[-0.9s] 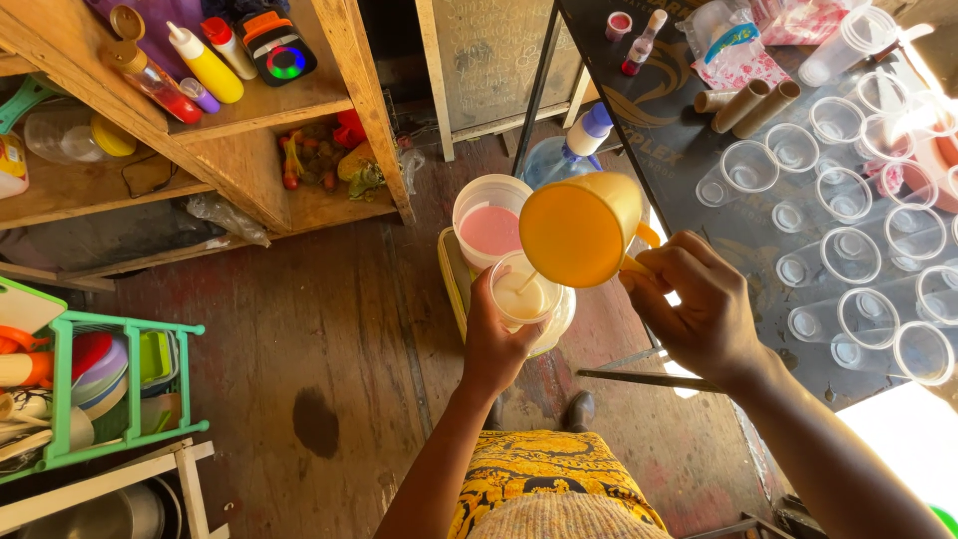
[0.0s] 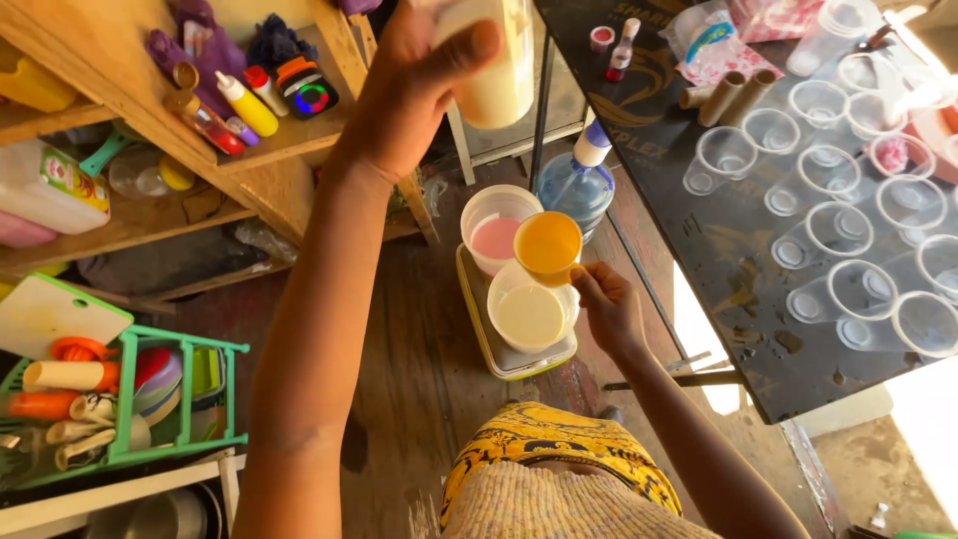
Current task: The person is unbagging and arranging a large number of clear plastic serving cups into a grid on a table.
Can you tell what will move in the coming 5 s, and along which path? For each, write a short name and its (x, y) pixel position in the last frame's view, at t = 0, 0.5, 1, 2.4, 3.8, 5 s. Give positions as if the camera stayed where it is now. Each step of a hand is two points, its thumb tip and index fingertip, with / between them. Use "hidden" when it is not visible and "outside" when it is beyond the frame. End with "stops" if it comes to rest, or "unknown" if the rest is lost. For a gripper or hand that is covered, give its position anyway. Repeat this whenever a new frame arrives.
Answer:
orange plastic mug: (548, 247) (550, 258) (549, 256) (578, 270) (513, 318) (524, 286)
clear plastic cup: (488, 57) (699, 44) (798, 129) (739, 240) stops
clear plastic cup: (841, 295) (841, 295) (841, 295) (852, 296) (448, 290) (431, 289)
left hand: (481, 52)/outside (741, 42)/outside (825, 176)/(814, 89) (837, 333)/(812, 281) (482, 300)/(432, 276) (463, 305)/(414, 283)
right hand: (576, 270)/(568, 280) (577, 281)/(576, 298) (588, 308)/(607, 318) (598, 291)/(591, 300) (520, 326)/(522, 325) (550, 299)/(545, 312)

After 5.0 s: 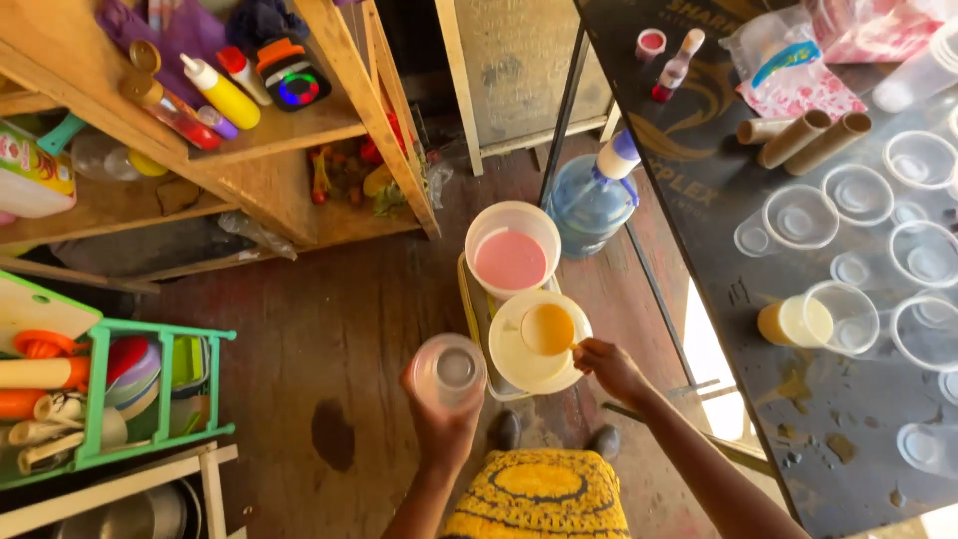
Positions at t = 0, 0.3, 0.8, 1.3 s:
orange plastic mug: (548, 329) (573, 323) (588, 323) (607, 298)
clear plastic cup: (448, 371) (489, 364) (527, 358) (542, 349)
left hand: (484, 381)/(427, 352) (519, 383)/(472, 339) (540, 389)/(499, 342) (558, 385)/(518, 324)
right hand: (577, 348)/(570, 361) (609, 357)/(592, 360) (633, 362)/(625, 380) (648, 356)/(653, 362)

